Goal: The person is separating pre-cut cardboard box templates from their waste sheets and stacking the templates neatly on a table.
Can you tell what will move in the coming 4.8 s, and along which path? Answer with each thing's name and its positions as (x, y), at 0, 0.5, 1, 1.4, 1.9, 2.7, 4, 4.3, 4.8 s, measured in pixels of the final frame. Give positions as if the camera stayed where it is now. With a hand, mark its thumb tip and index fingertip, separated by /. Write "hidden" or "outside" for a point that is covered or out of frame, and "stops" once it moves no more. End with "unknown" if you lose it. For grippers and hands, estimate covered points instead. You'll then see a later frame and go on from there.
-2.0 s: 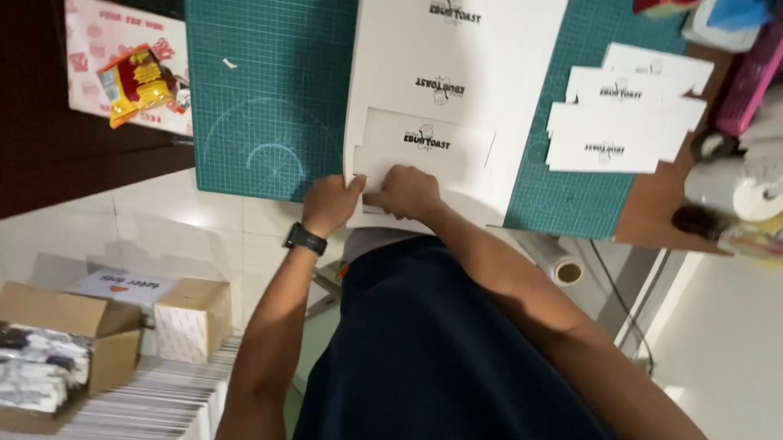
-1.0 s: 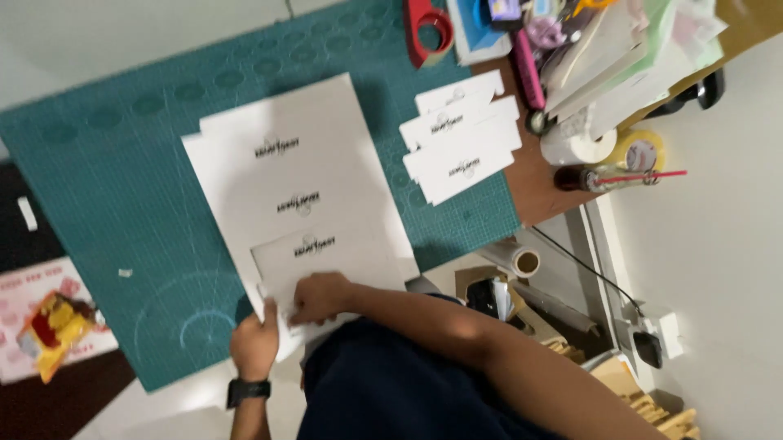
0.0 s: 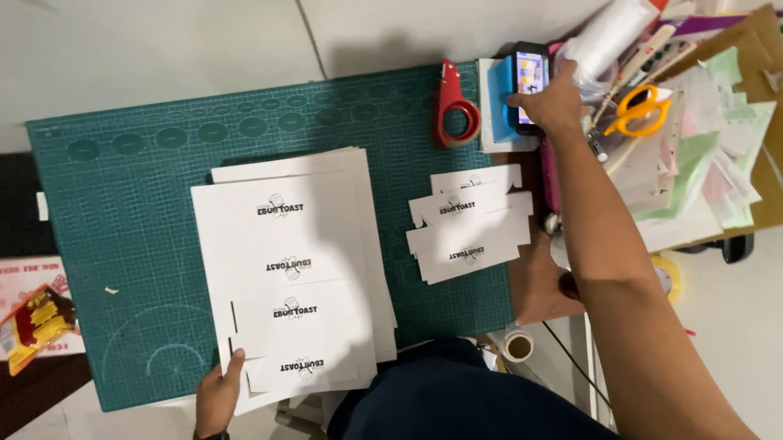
black smartphone: (531, 88) (456, 86) (377, 76) (380, 71) (382, 73) (338, 149) stops
stack of white pre-cut cardboard sheets: (289, 286) (291, 287) (297, 281) (299, 283) (296, 284) (303, 276) (301, 283) (302, 274) (296, 275)
bunch of white box templates: (301, 336) (302, 340) (303, 338) (302, 339) (301, 338) (315, 327) (312, 336) stops
left hand: (239, 349)/(241, 362) (240, 349)/(246, 364) (241, 345)/(233, 384) (240, 345)/(242, 359) (241, 346)/(250, 375) (262, 364)/(257, 372) (271, 378)/(260, 400) (271, 363)/(262, 370) (275, 369)/(265, 386)
right hand: (506, 99)/(559, 67) (460, 114)/(471, 63) (396, 85)/(380, 57) (399, 90)/(384, 53) (403, 88)/(387, 56) (264, 390)/(297, 390) (271, 383)/(282, 390) (274, 388)/(286, 390) (284, 379)/(294, 384)

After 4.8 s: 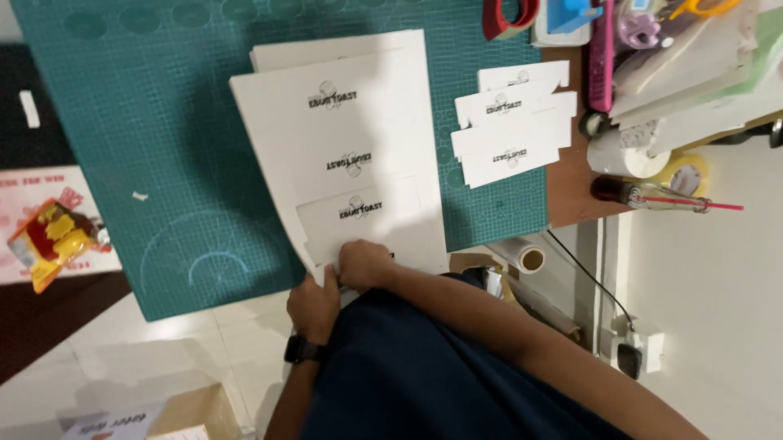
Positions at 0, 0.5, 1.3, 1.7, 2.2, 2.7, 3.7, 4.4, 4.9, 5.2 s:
left hand: (331, 266)/(320, 285) (347, 270)/(319, 272) (314, 285)/(266, 251) (402, 278)/(410, 212) (410, 273)/(401, 197) (401, 251)/(395, 201) (407, 214)/(344, 175) (401, 208)/(332, 176) (394, 205)/(333, 179) (394, 219)/(377, 199)
right hand: (343, 274)/(354, 278) (348, 276)/(358, 279) (456, 237)/(453, 257) (429, 258)/(412, 264) (427, 252)/(409, 259) (424, 247)/(423, 248) (417, 213)/(419, 200) (408, 201)/(411, 183) (404, 189)/(396, 181) (408, 171)/(396, 173)

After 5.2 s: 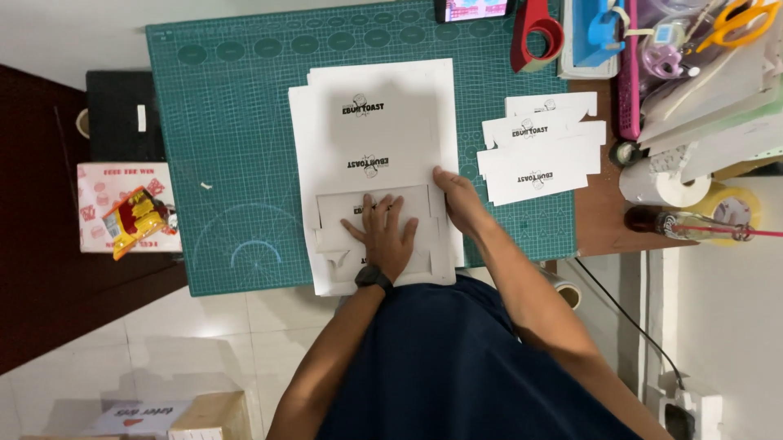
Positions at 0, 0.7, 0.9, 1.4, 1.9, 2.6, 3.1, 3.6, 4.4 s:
left hand: (415, 218)/(401, 198) (413, 217)/(403, 195) (425, 223)/(404, 194) (429, 221)/(402, 192) (426, 229)/(402, 190) (438, 266)/(414, 200) (436, 260)/(413, 198) (427, 248)/(414, 195) (434, 254)/(416, 195)
right hand: (428, 169)/(420, 174) (417, 194)/(428, 174) (435, 210)/(441, 189) (433, 245)/(447, 228) (439, 244)/(441, 255) (417, 236)/(438, 243) (420, 239)/(441, 249) (423, 240)/(441, 251) (423, 235)/(431, 245)

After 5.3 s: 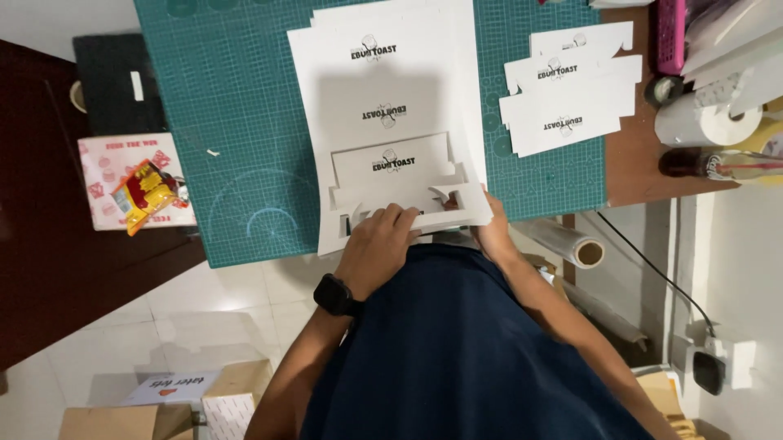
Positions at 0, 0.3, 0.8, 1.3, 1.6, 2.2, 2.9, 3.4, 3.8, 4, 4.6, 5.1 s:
stack of white pre-cut cardboard sheets: (387, 131) (391, 128) (390, 115) (410, 112) (423, 102) (420, 108) (409, 104) (405, 111) (411, 102) outside (423, 107) (393, 138)
bunch of white box templates: (395, 187) (398, 193) (403, 196) (405, 205) (433, 202) (576, 112) (572, 97) (591, 87) stops
bunch of white box templates: (565, 101) (565, 101) (565, 101) (565, 101) (565, 101) (565, 101) (558, 92) (578, 81) hidden hidden hidden hidden
left hand: (418, 231)/(413, 216) (421, 206)/(409, 192) (427, 154)/(403, 153) (427, 155)/(410, 150) (427, 151)/(416, 134) (412, 186)/(417, 167) (413, 186)/(410, 170) (414, 198)/(410, 180) (415, 184)/(399, 167) (363, 38)/(361, 34) (604, 364)/(634, 91) unknown
right hand: (477, 182)/(455, 191) (435, 220)/(429, 205) (428, 218)/(426, 209) (386, 185)/(392, 153) (446, 206)/(434, 184) (583, 139)/(579, 139) (567, 123)/(580, 148) (594, 111)/(583, 107) (590, 133)/(584, 140) (569, 145)/(565, 141) (465, 189)/(460, 167) (462, 194)/(456, 175)

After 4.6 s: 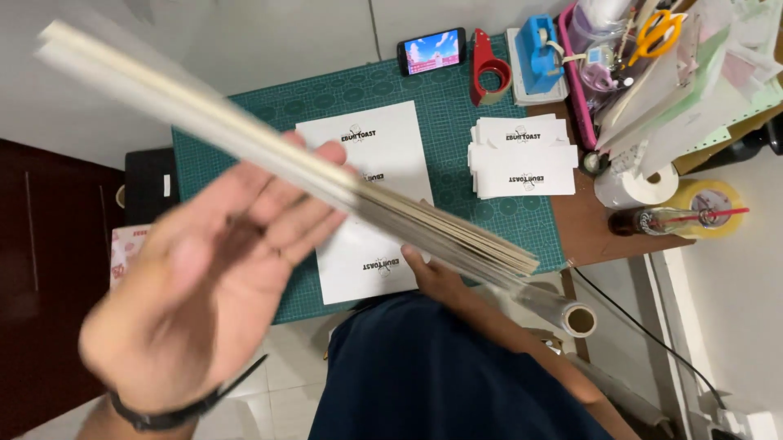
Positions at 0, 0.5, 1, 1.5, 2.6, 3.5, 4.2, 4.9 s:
stack of white pre-cut cardboard sheets: (324, 177) (289, 196) (339, 180) (358, 198) (351, 200) (360, 202) stops
left hand: (213, 250)/(298, 146) (23, 427)/(170, 235) (232, 136)/(256, 137) (306, 170)/(302, 163) (331, 290)/(306, 268) (323, 299)/(312, 274) (312, 287)/(309, 270) (312, 205)/(309, 185)
right hand: (406, 247)/(412, 232) (395, 249)/(393, 235) (403, 222)/(404, 212) (403, 219)/(411, 222) (393, 271)/(413, 214) (428, 294)/(410, 256) (418, 275)/(436, 250) (410, 186)/(408, 169)

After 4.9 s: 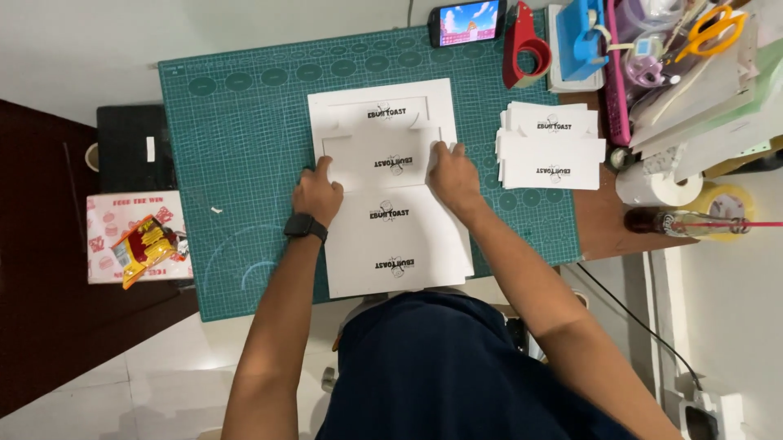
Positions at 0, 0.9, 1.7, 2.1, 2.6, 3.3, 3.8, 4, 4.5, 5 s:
left hand: (332, 185)/(328, 163) (340, 271)/(331, 270) (341, 255)/(334, 257) (342, 243)/(332, 248) (342, 241)/(327, 252) (345, 244)/(330, 247) (334, 252)/(329, 264) (340, 254)/(329, 266) (348, 288)/(352, 299) (384, 275)/(384, 280)
right hand: (439, 172)/(438, 153) (437, 168)/(439, 150) (354, 264)/(369, 274) (351, 255)/(367, 272) (350, 256)/(366, 270) (348, 254)/(362, 269) (358, 270)/(372, 276) (358, 270)/(371, 277) (360, 272)/(372, 277) (374, 260)/(386, 268)

